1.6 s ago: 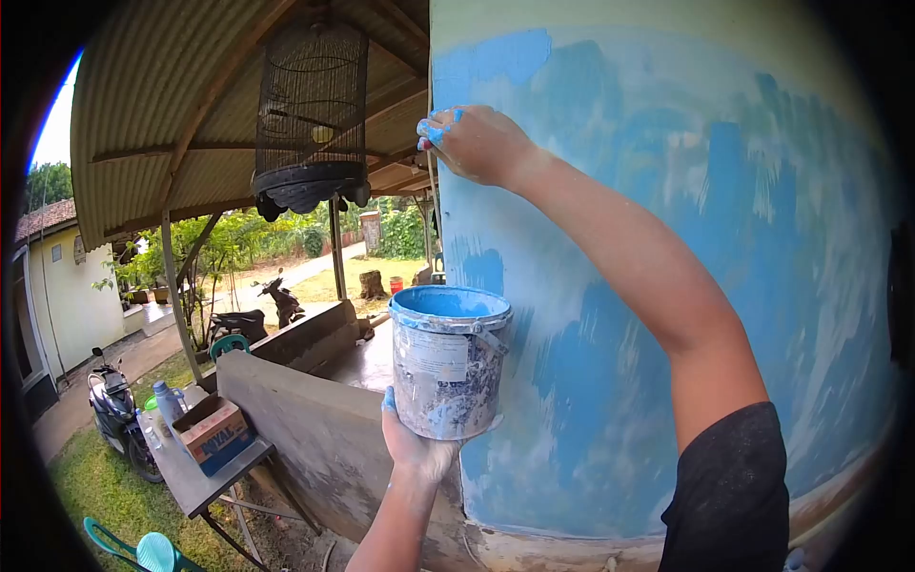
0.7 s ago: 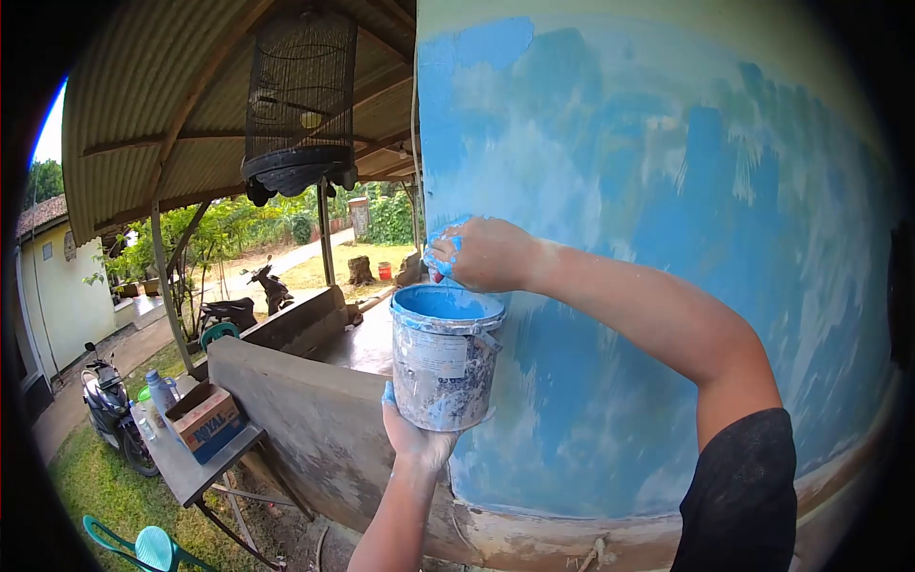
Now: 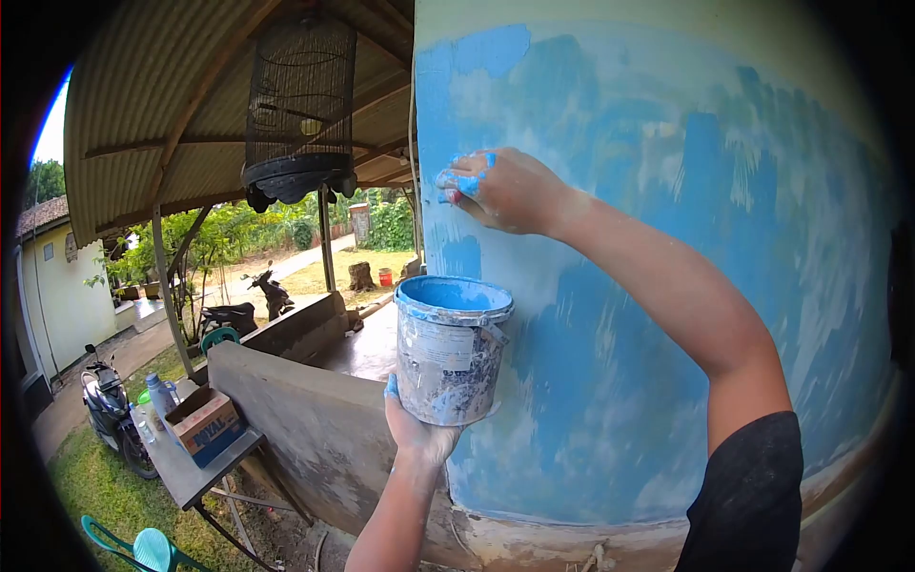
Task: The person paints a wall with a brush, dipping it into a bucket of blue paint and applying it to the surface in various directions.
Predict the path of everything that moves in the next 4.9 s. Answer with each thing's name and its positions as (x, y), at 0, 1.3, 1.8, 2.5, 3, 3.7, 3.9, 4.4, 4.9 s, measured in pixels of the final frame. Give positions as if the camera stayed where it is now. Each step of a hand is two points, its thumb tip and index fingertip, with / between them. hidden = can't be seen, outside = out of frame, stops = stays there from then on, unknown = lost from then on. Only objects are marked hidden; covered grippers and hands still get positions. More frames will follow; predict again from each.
blue-coated paintbrush with red handle tip: (450, 180) (458, 115) (444, 161) (461, 118) (457, 179) (486, 194) (461, 221) (462, 212) (467, 127)
right hand: (454, 201)/(458, 191) (455, 135)/(460, 128) (455, 180)/(456, 175) (467, 143)/(473, 132) (467, 203)/(461, 188) (484, 226)/(474, 202) (465, 240)/(460, 225) (468, 232)/(459, 213) (473, 142)/(463, 129)

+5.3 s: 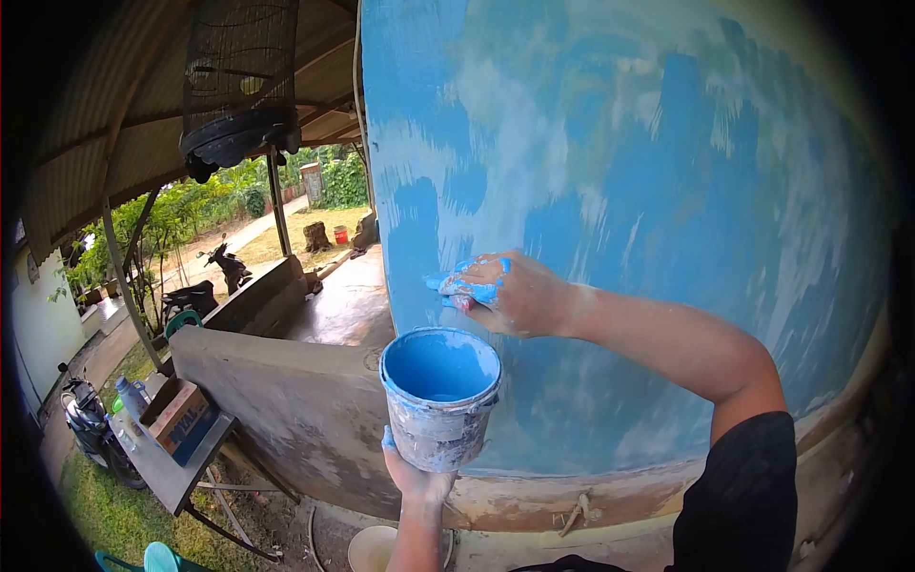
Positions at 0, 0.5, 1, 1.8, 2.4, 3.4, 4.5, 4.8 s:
blue-coated paintbrush with red handle tip: (450, 289) (498, 209) (506, 158) (514, 220) (493, 166) (479, 192) (495, 243) (496, 219)
right hand: (461, 311)/(450, 288) (507, 247)/(486, 229) (513, 175)/(508, 159) (528, 240)/(519, 224) (502, 189)/(495, 175) (484, 220)/(493, 209) (502, 261)/(496, 244) (501, 258)/(484, 238)

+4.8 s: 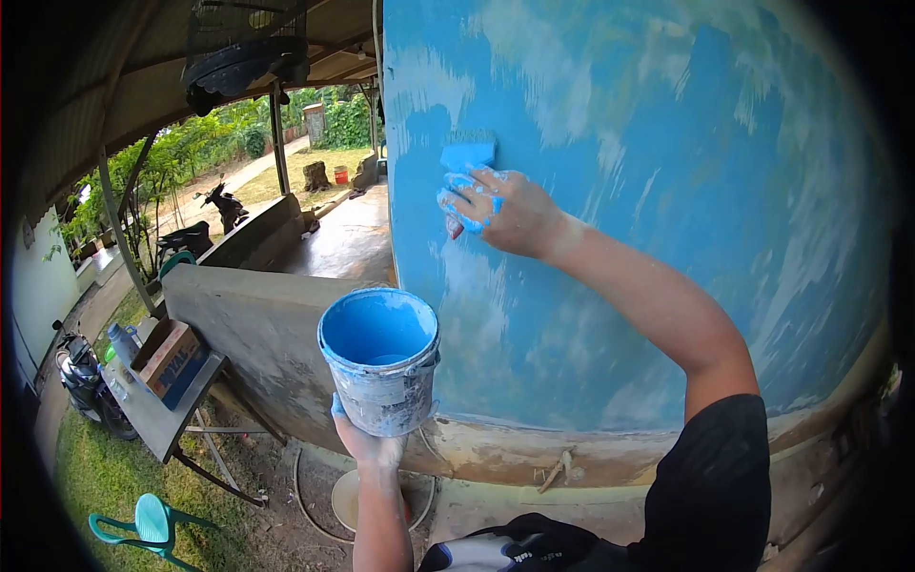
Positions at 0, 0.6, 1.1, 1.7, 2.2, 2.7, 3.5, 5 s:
blue-coated paintbrush with red handle tip: (463, 174) (426, 143) (431, 97) (449, 157) (478, 192) (488, 200) (489, 234) (463, 200)
right hand: (466, 217)/(448, 194) (430, 177)/(418, 150) (431, 120)/(434, 105) (444, 183)/(454, 165) (482, 209)/(480, 194) (489, 247)/(467, 230) (493, 271)/(475, 253) (469, 254)/(453, 231)

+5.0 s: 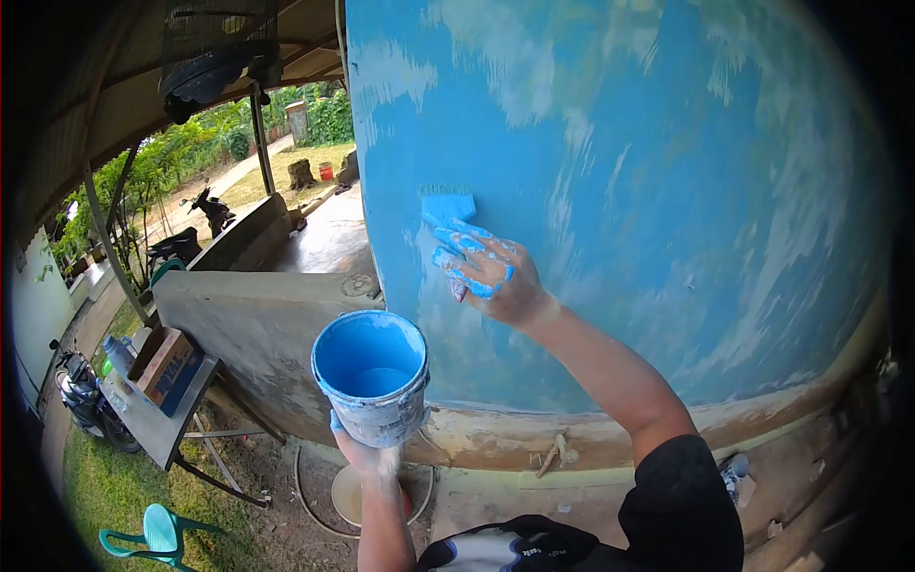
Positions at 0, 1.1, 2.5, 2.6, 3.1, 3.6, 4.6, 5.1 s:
paint-stained white bucket with blue interior: (372, 376) (372, 382) (415, 366) (415, 368) (411, 379) (409, 366) (409, 366) (394, 377)
blue-coated paintbrush with red handle tip: (450, 227) (455, 318) (468, 333) (471, 336) (455, 341) (485, 331) (506, 260) (500, 278)
left hand: (336, 404)/(357, 376) (337, 410)/(361, 383) (354, 393)/(376, 360) (352, 395)/(374, 363) (347, 397)/(370, 366) (349, 399)/(371, 368) (352, 395)/(377, 368) (336, 399)/(361, 375)
right hand: (458, 279)/(441, 260) (452, 343)/(441, 324) (479, 321)/(481, 313) (479, 321)/(481, 312) (443, 349)/(457, 340) (516, 318)/(516, 315) (515, 284)/(520, 275) (502, 301)/(505, 300)

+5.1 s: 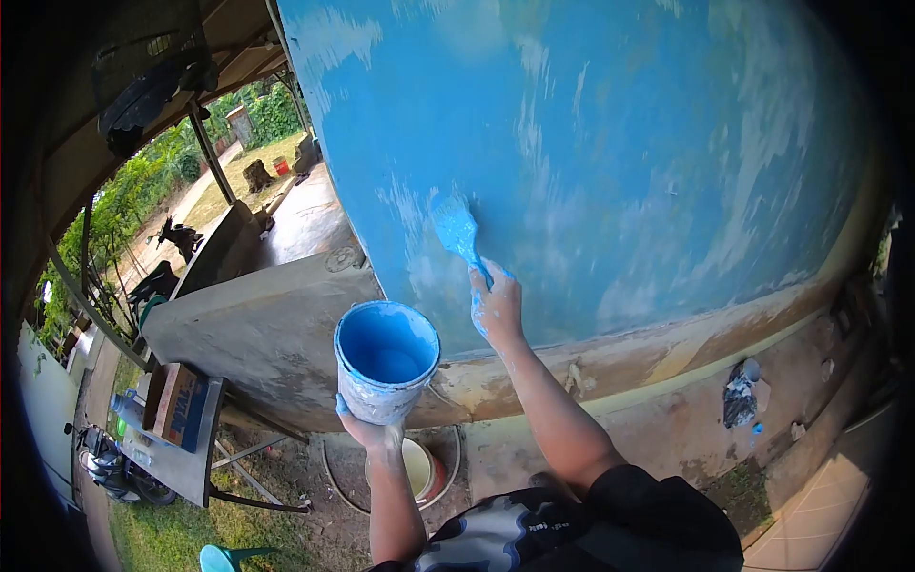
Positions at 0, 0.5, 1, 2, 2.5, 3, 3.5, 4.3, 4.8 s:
paint-stained white bucket with blue interior: (386, 360) (385, 361) (388, 356) (398, 350) (400, 343) (389, 351) (390, 357) stops
blue-coated paintbrush with red handle tip: (465, 245) (482, 286) (458, 226) (492, 231) (487, 210) (470, 248) (472, 273) (429, 211) (421, 212)
left hand: (336, 395)/(354, 366) (340, 393)/(356, 364) (342, 390)/(358, 360) (346, 383)/(366, 352) (349, 377)/(367, 346) (343, 387)/(361, 356) (344, 391)/(359, 360) (343, 392)/(361, 361) (345, 399)/(356, 366)
right hand: (471, 268)/(474, 265) (486, 304)/(489, 300) (467, 254)/(462, 257) (492, 258)/(497, 285) (495, 240)/(496, 268) (474, 272)/(479, 298) (479, 296)/(487, 319) (447, 228)/(459, 242) (442, 219)/(451, 209)

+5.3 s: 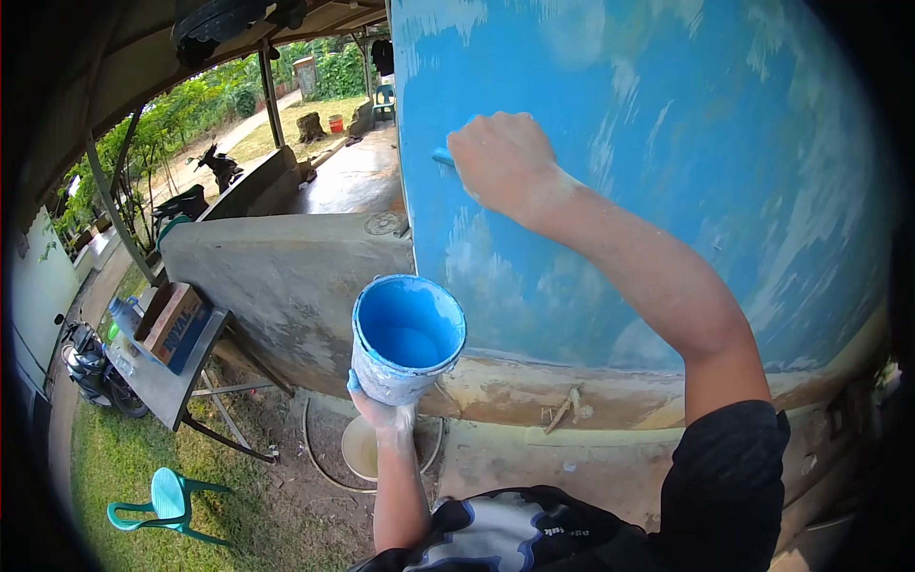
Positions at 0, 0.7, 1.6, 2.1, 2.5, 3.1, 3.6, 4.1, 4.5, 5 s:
paint-stained white bucket with blue interior: (405, 331) (411, 333) (411, 332) (411, 332) (431, 333) (446, 325) (521, 338) (546, 328) (565, 320) (578, 317)
blue-coated paintbrush with red handle tip: (446, 159) (475, 154) (461, 175) (504, 213) (502, 215) (530, 228) (563, 309) (599, 310) (628, 293) (657, 297)
right hand: (483, 168)/(485, 169) (505, 147)/(508, 149) (480, 175)/(491, 175) (522, 221)/(533, 218) (521, 213)/(536, 220) (570, 233)/(575, 227) (590, 317)/(585, 305) (604, 319)/(604, 301) (653, 310)/(650, 298) (681, 310)/(674, 296)

